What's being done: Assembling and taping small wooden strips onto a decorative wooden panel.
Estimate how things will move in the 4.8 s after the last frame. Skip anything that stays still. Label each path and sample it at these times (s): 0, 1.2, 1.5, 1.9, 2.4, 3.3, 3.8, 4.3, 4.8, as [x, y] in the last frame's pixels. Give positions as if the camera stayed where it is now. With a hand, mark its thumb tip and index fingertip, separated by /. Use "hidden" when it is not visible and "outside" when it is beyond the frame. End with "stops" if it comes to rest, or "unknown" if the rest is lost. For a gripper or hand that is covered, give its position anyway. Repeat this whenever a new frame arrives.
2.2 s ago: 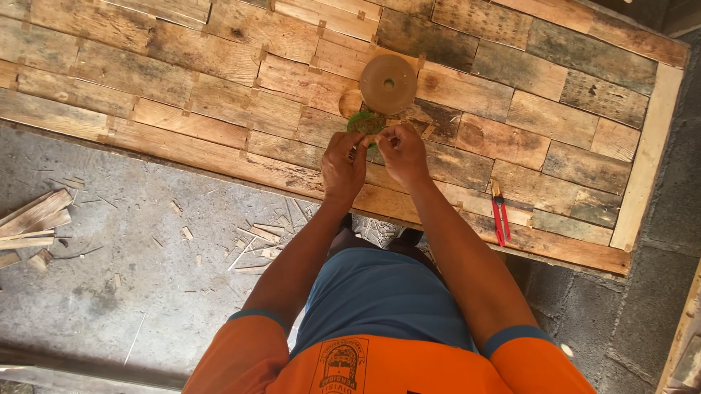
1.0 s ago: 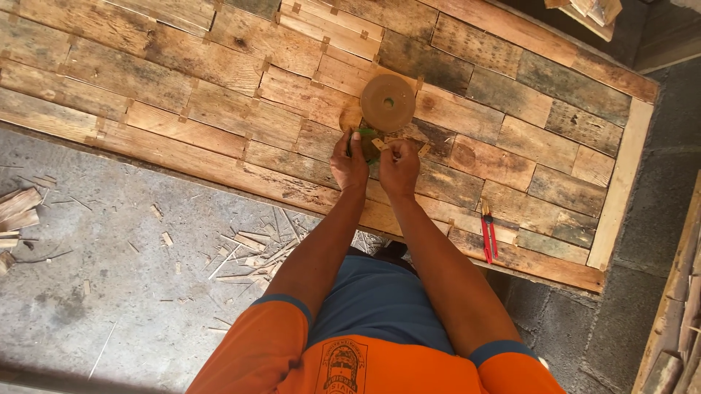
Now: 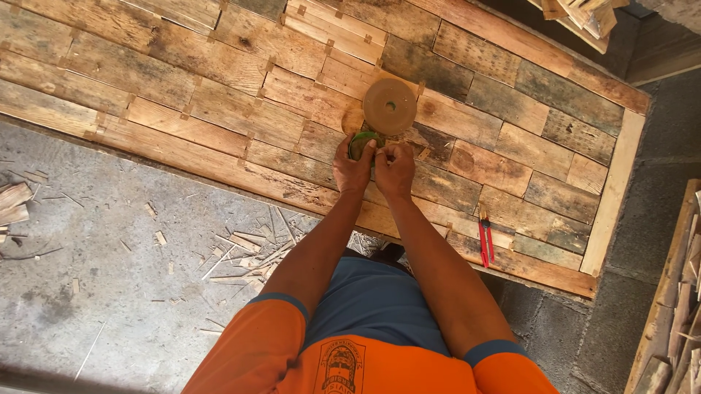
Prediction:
red utility knife: [485, 234] [485, 234] [485, 234] [485, 234] [485, 234] [485, 234] [493, 226] [501, 217] [509, 209]
small strip of brown paper tape: [377, 148] [376, 149] [370, 144] [371, 146] [370, 147] [425, 167] [494, 182] hidden hidden
left hand: [377, 141]/[353, 133] [364, 150]/[357, 129] [360, 144]/[352, 126] [361, 144]/[357, 130] [360, 144]/[353, 131] [418, 167]/[405, 155] [439, 205]/[434, 196] [457, 222]/[456, 189] [458, 223]/[457, 190]
right hand: [380, 149]/[383, 156] [392, 148]/[389, 146] [366, 147]/[383, 139] [379, 146]/[383, 142] [384, 141]/[383, 140] [436, 166]/[435, 166] [504, 182]/[503, 182] [481, 188]/[483, 178] [499, 220]/[522, 203]

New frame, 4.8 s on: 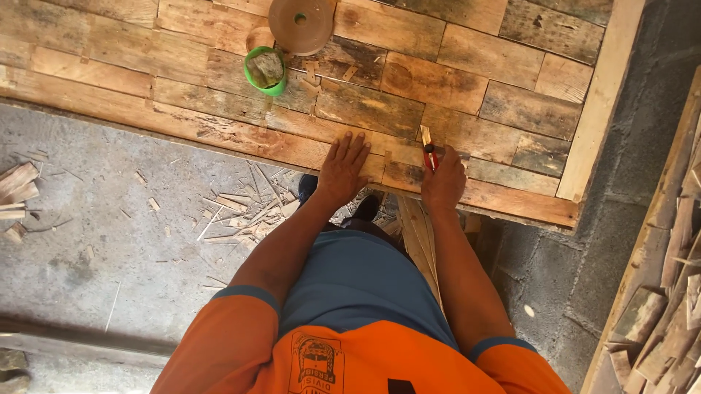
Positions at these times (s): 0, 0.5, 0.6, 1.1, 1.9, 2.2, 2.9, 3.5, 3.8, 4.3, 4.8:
red utility knife: [430, 155] [430, 158] [415, 163] [372, 174] [368, 169] [412, 164] hidden hidden hidden hidden hidden
small strip of brown paper tape: hidden hidden hidden [383, 161] hidden hidden [378, 142] [350, 133] [350, 135] stops
left hand: [371, 179]/[367, 142] [371, 185]/[369, 146] [370, 187]/[369, 148] [363, 191]/[364, 152] [362, 189]/[363, 151] [362, 186]/[359, 149] [360, 184]/[355, 149] [359, 184]/[353, 144] [356, 185]/[341, 162] [354, 187]/[346, 157] [354, 187]/[348, 154]
right hand: [424, 170]/[447, 146] [427, 168]/[448, 152] [414, 175]/[435, 158] [374, 186]/[394, 170] [373, 185]/[385, 165] [418, 173]/[436, 169] [399, 144]/[401, 143] [363, 128]/[367, 128] [363, 127]/[367, 128] [361, 130]/[366, 129] [358, 134]/[365, 131]

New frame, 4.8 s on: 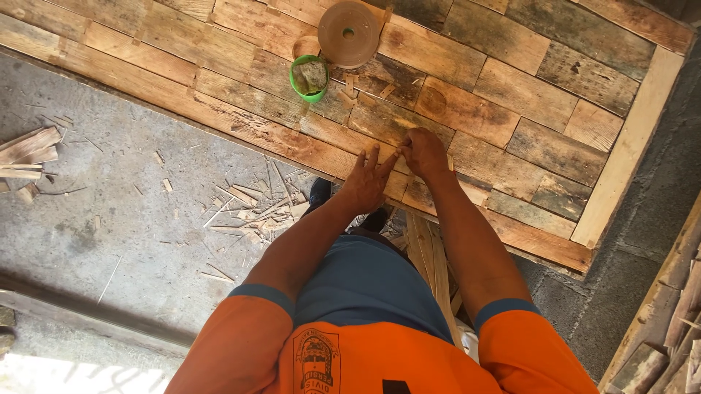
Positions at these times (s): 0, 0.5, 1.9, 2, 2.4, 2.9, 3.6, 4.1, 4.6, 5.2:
small strip of brown paper tape: [399, 151] [396, 152] [387, 166] [387, 166] [387, 166] hidden hidden hidden hidden hidden
small strip of brown paper tape: hidden hidden hidden hidden hidden [393, 116] [372, 124] [354, 128] [324, 122] [332, 124]
left hand: [387, 199]/[386, 166] [383, 200]/[378, 172] [380, 204]/[383, 163] [378, 203]/[378, 162] [344, 198]/[337, 172] [303, 206]/[292, 183] [341, 159]/[338, 146] [310, 140]/[311, 139] [308, 142]/[311, 144] [326, 120]/[326, 118]
right hand: [398, 149]/[406, 147] [397, 148]/[414, 140] [406, 164]/[416, 153] [415, 169]/[423, 161] [401, 154]/[404, 145] [392, 128]/[398, 108] [382, 122]/[371, 125] [354, 131]/[358, 122] [330, 126]/[335, 124] [340, 129]/[338, 114]

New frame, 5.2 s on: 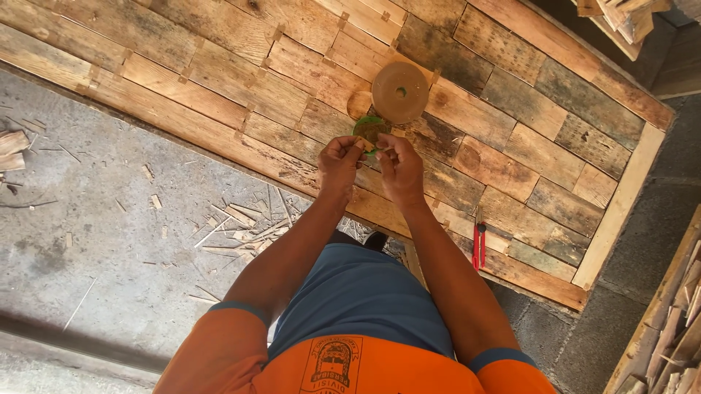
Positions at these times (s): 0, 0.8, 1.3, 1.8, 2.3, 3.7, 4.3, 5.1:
small strip of brown paper tape: [368, 147] [371, 133] [370, 129] [381, 134] [376, 135] [380, 137] [382, 133] [391, 133]
left hand: [360, 141]/[359, 139] [368, 138]/[362, 132] [375, 129]/[355, 119] [369, 124]/[354, 121] [373, 125]/[353, 122] [373, 125]/[354, 123] [366, 121]/[351, 120] [364, 131]/[359, 109]
right hand: [379, 153]/[379, 138] [376, 137]/[391, 127] [378, 132]/[393, 130] [387, 139]/[402, 138] [378, 132]/[394, 133] [384, 142]/[398, 140] [386, 138]/[402, 137] [400, 138]/[410, 129]

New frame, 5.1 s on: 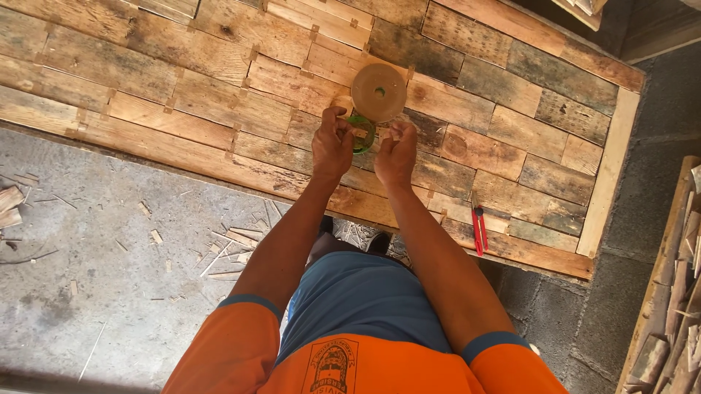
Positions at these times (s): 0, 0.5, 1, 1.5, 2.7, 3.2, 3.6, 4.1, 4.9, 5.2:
small strip of brown paper tape: [378, 131] [362, 131] [361, 134] [358, 133] [506, 151] [624, 134] [618, 104] [610, 99] stops
left hand: [352, 132]/[344, 111] [351, 127]/[348, 112] [353, 129]/[345, 114] [352, 131]/[343, 117] [407, 158]/[396, 147] [391, 178]/[356, 174] [399, 185]/[359, 182] [387, 194]/[349, 190] [378, 197]/[343, 191] [370, 199]/[335, 195]
right hand: [387, 135]/[396, 125] [362, 135]/[375, 130] [370, 134]/[375, 130] [370, 131]/[373, 131] [494, 146]/[492, 146] [619, 131]/[617, 132] [616, 105]/[617, 106] [607, 99]/[607, 99] stops

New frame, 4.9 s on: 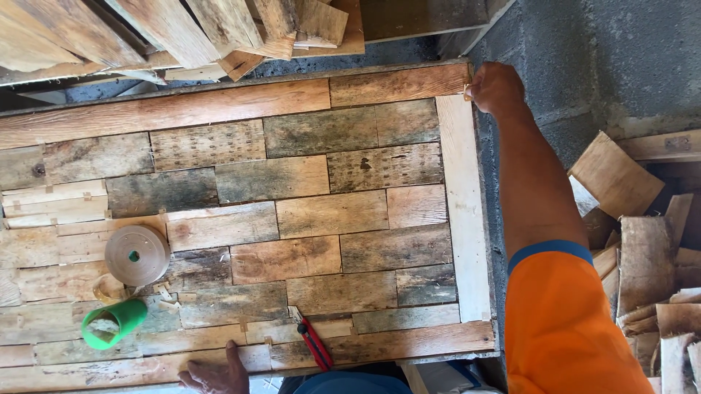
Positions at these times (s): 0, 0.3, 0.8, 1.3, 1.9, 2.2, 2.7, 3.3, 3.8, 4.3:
right hand: [467, 91]/[478, 88] [473, 86]/[479, 83] [442, 115]/[473, 80] [439, 119]/[467, 87] [447, 119]/[467, 90] [455, 119]/[476, 89] [450, 124]/[465, 97] [427, 153]/[465, 124] [430, 150]/[467, 128] [438, 148]/[475, 123]

